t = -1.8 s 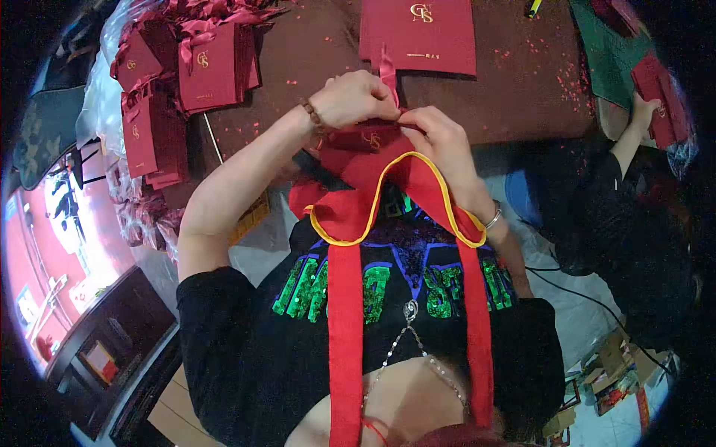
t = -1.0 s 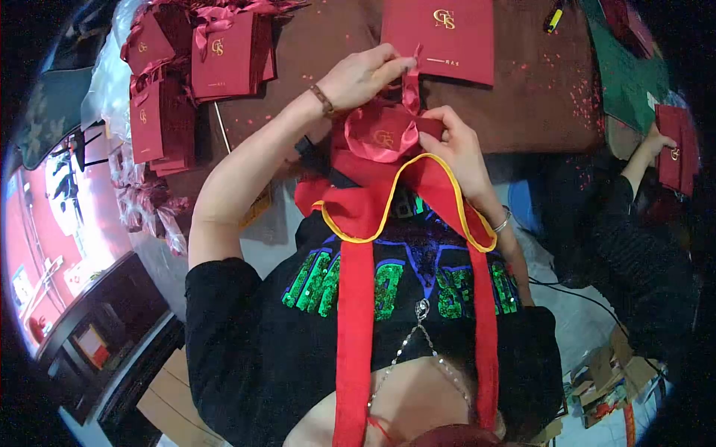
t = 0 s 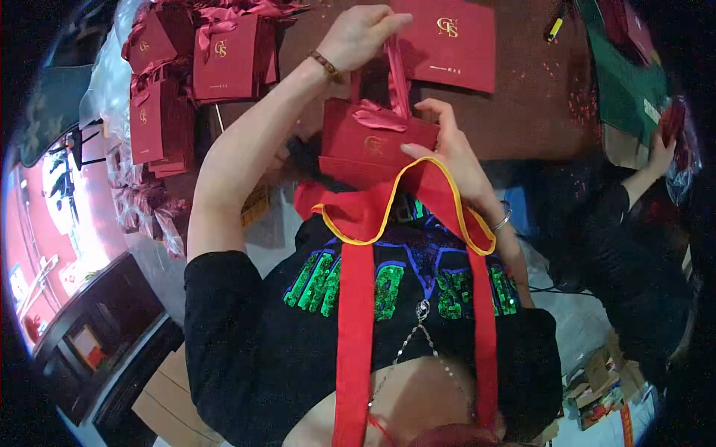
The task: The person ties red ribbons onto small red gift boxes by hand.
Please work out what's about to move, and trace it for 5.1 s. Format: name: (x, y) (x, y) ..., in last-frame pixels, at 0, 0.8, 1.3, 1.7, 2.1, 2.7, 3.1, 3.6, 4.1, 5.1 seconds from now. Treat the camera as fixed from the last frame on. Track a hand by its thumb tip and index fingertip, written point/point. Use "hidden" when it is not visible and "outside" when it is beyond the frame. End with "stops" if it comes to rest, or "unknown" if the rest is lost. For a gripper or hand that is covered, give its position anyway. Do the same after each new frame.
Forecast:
red paper gift bag with gold logo: (375, 145) (370, 119) (214, 64) (210, 59) stops
red paper gift bag with gold logo: (446, 41) (446, 41) (449, 33) (447, 52) (432, 71) (424, 73) (431, 77) (425, 102) (421, 111) (419, 118)
red satin ribbon: (396, 80) (420, 66) (278, 31) (202, 32) stops
red satin ribbon: hidden hidden hidden hidden hidden outside outside (328, 4) (329, 20) (329, 26)
left hand: (397, 18)/(390, 22) (345, 125)/(354, 68) (237, 55)/(220, 33) (336, 16)/(334, 6) outside unknown
right hand: (408, 146)/(422, 104) (421, 96)/(414, 82) (472, 55)/(469, 43) (486, 32)/(498, 14) (428, 47)/(445, 14) (429, 58)/(446, 23) (441, 52)/(448, 36) (433, 55)/(429, 46) (424, 75)/(420, 56) (420, 80)/(405, 59)

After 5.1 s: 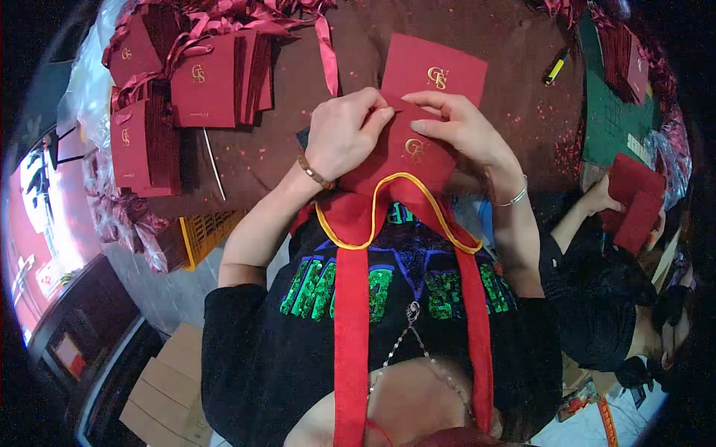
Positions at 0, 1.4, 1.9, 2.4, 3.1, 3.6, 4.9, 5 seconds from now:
red paper gift bag with gold logo: (405, 154) (394, 164) (393, 163) (399, 160) (401, 150) (412, 159) (414, 151) (414, 150)
red satin ribbon: (328, 61) (351, 132) (348, 134) (333, 68) (386, 106) (373, 106) (361, 102) (361, 101)
left hand: (390, 112)/(378, 112) (385, 114)/(381, 114) (394, 109)/(391, 109) (401, 110)/(390, 108) (383, 77)/(380, 67) (425, 129)/(421, 125) stops
right hand: (413, 126)/(400, 100) (403, 140)/(407, 116) (401, 140)/(404, 119) (431, 142)/(444, 121) (439, 143)/(444, 124) (436, 147)/(441, 126) stops

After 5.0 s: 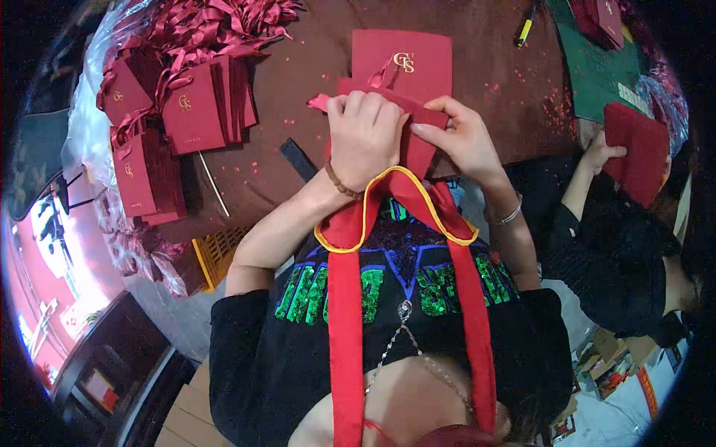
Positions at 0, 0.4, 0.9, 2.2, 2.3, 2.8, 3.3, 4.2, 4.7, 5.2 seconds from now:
red paper gift bag with gold logo: (394, 139) (398, 137) (414, 152) (394, 158) (386, 157) (367, 165) (373, 156) (367, 164) (371, 165) (368, 135)
red satin ribbon: (330, 102) (337, 98) (400, 84) (319, 119) (314, 122) (352, 149) (378, 132) (348, 158) (367, 160) (403, 69)
left hand: (403, 118)/(395, 116) (403, 120)/(398, 115) (413, 113)/(409, 110) (401, 128)/(390, 111) (395, 124)/(390, 111) (393, 128)/(382, 133) (398, 105)/(392, 111) (392, 119)/(383, 125) (397, 82)/(392, 81) outside
right hand: (420, 131)/(420, 114) (420, 126)/(419, 107) (424, 132)/(421, 108) (414, 137)/(415, 113) (413, 138)/(414, 117) (407, 142)/(407, 122) (406, 142)/(409, 118) (401, 139)/(405, 118) (399, 143)/(405, 115) (408, 140)/(424, 89)

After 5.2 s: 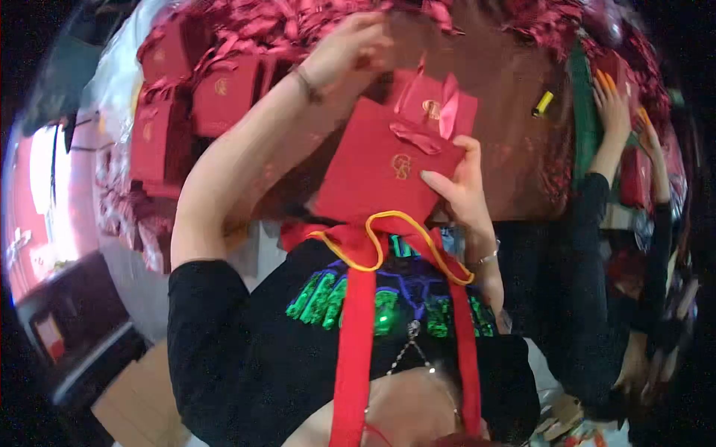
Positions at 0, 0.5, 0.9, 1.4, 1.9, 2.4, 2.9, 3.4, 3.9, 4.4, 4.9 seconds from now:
red paper gift bag with gold logo: (386, 168) (433, 140) (409, 161) (407, 157) (408, 157) (398, 183) (397, 187) (399, 192) (399, 193) (397, 197) (415, 195)
red satin ribbon: (431, 117) (447, 65) (437, 95) (441, 94) (436, 93) (433, 122) (437, 122) (431, 124) stops
red satin ribbon: hidden hidden hidden hidden (355, 73) (345, 86) (335, 92) (338, 97) (342, 97) stops
left hand: (384, 36)/(390, 30) (410, 101)/(407, 86) (380, 106)/(382, 91) (306, 7)/(308, 3) (384, 114)/(390, 109) (377, 140)/(382, 133) (382, 153)/(384, 149) (395, 157)/(394, 152) (395, 161)/(391, 158) (394, 165)/(395, 158) (386, 159)/(387, 153)
right hand: (420, 180)/(444, 139) (491, 131)/(500, 123) (437, 145)/(448, 125) (433, 136)/(437, 121) (421, 132)/(428, 112) (408, 159)/(411, 139) (407, 160)/(408, 140) (409, 164)/(408, 152) (409, 167)/(403, 156) (406, 165)/(405, 154) (416, 167)/(414, 148)

